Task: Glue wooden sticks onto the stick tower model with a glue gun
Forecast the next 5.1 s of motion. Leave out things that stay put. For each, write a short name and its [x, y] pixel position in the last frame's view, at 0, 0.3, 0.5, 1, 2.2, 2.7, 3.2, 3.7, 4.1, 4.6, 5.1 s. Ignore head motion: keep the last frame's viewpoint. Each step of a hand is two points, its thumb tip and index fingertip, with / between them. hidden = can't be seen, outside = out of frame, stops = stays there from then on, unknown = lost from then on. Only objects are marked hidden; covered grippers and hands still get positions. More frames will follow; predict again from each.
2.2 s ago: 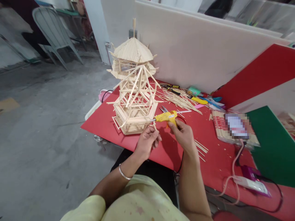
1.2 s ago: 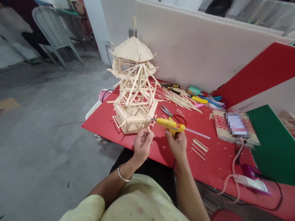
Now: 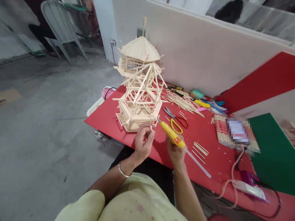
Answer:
yellow hot glue gun: [172, 134] [172, 135] [172, 135] [170, 136] [173, 137] [172, 132] [171, 126] [170, 124] [171, 121] [171, 124] [173, 123]
short wooden stick: [151, 129] [151, 129] [151, 129] [151, 129] [150, 117] [150, 118] hidden hidden hidden hidden hidden
left hand: [153, 132]/[153, 135] [153, 132]/[153, 136] [153, 132]/[153, 136] [153, 132]/[153, 136] [152, 121]/[150, 123] [152, 123]/[151, 125] [150, 125]/[148, 126] [146, 127]/[146, 127] [148, 128]/[146, 129] stops
right hand: [169, 137]/[168, 136] [169, 137]/[169, 136] [169, 137]/[169, 137] [167, 138]/[168, 138] [167, 138]/[168, 138] [166, 135]/[166, 136] [163, 130]/[163, 134] [165, 128]/[165, 132] [167, 127]/[166, 129] [168, 127]/[168, 131] [169, 128]/[169, 133]

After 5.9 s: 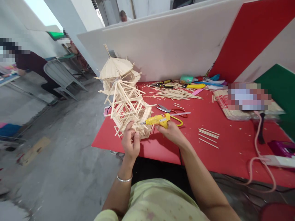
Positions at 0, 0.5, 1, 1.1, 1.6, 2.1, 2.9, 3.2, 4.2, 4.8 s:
yellow hot glue gun: [159, 120] [160, 126] [154, 137] [154, 136] [155, 133] [156, 133] [155, 133] stops
stick tower model with open roof frame: [129, 110] [129, 111] [129, 113] [130, 113] [131, 117] [133, 117] [129, 118] stops
short wooden stick: hidden hidden hidden hidden hidden hidden hidden [137, 147] [140, 138] [137, 138]
left hand: [138, 133]/[136, 136] [137, 134]/[137, 134] [127, 141]/[126, 140] [125, 140]/[125, 140] [138, 147]/[138, 145] [139, 148]/[139, 145] [134, 150]/[135, 148] [137, 150]/[137, 150] [139, 140]/[143, 142] [137, 140]/[141, 143]
right hand: [157, 126]/[159, 129] [159, 130]/[161, 132] [155, 139]/[159, 136] [155, 139]/[158, 136] [158, 140]/[159, 132] [159, 139]/[161, 133] [159, 140]/[159, 132] [160, 141]/[160, 131] [156, 140]/[158, 131] [163, 135]/[157, 130]

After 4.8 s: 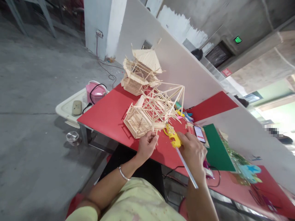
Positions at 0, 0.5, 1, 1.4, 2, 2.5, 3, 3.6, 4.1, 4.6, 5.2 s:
yellow hot glue gun: [172, 136] [172, 135] [176, 134] [179, 134] [178, 137] [171, 140] [172, 140] [186, 133] [186, 128] [181, 126] [180, 126]
short wooden stick: [157, 134] [157, 135] [156, 134] [154, 132] [154, 132] [154, 133] [158, 134] [171, 133] [175, 130] stops
left hand: [158, 136]/[156, 139] [158, 137]/[157, 140] [157, 137]/[155, 140] [156, 135]/[154, 138] [155, 135]/[154, 136] [155, 134]/[153, 136] [161, 136]/[157, 137] [174, 135]/[168, 136] [176, 132]/[170, 134] stops
right hand: [184, 140]/[178, 134] [180, 138]/[176, 133] [174, 138]/[175, 135] [171, 135]/[172, 136] [172, 138]/[172, 140] [173, 144]/[173, 139] [173, 144]/[173, 139] [186, 139]/[181, 141] [182, 133]/[183, 134] [180, 131]/[180, 132] [180, 132]/[180, 133]

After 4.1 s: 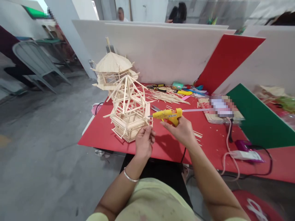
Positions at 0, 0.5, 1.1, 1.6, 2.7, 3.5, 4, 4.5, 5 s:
yellow hot glue gun: [168, 115] [165, 114] [165, 114] [169, 116] [167, 115] [161, 114] stops
short wooden stick: [152, 123] [154, 121] [154, 121] [155, 119] [153, 118] [148, 118] stops
left hand: [151, 126]/[151, 129] [152, 124]/[152, 128] [152, 123]/[153, 128] [154, 122]/[154, 129] [154, 121]/[156, 123] [147, 123]/[153, 127] [150, 132]/[151, 133] [149, 131]/[148, 120] [148, 130]/[148, 117]
right hand: [163, 122]/[170, 122] [165, 120]/[167, 121] [167, 121]/[168, 122] [170, 123]/[172, 125] [166, 119]/[163, 117] [156, 122]/[152, 119] [156, 123]/[151, 120] [156, 123]/[151, 120] [157, 125]/[150, 119]

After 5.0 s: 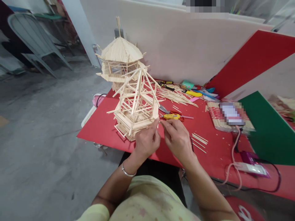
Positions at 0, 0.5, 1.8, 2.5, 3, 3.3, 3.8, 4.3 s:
left hand: [155, 132]/[157, 118] [155, 131]/[156, 118] [154, 131]/[155, 118] [153, 130]/[155, 118] [154, 130]/[155, 118] [154, 130]/[155, 118] [153, 138]/[154, 128] [152, 141]/[154, 134]
right hand: [166, 129]/[159, 121] [167, 129]/[159, 120] [166, 129]/[163, 117] [165, 128]/[162, 119] [164, 129]/[162, 119] [164, 129]/[161, 121] [168, 130]/[167, 120] [168, 135]/[166, 128]

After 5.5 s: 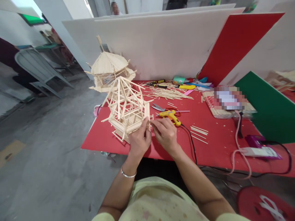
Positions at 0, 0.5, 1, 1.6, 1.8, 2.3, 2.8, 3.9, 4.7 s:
yellow hot glue gun: [170, 115] [170, 115] [169, 115] [173, 114] [192, 116] [207, 121] stops
thin wooden stick: hidden hidden hidden hidden hidden hidden hidden [198, 126] [145, 150]
left hand: [147, 129]/[147, 118] [147, 131]/[146, 119] [163, 141]/[167, 137] [171, 145]/[174, 142] [171, 147]/[174, 144] [168, 148]/[172, 144] [166, 142]/[169, 139] [163, 145]/[166, 142] [121, 146]/[120, 138]
right hand: [154, 127]/[150, 122] [153, 128]/[151, 120] [178, 126]/[176, 121] [185, 123]/[187, 120] [201, 128]/[205, 125] [216, 130]/[222, 128] [209, 132]/[207, 131] [202, 127]/[203, 129] [151, 157]/[147, 153]

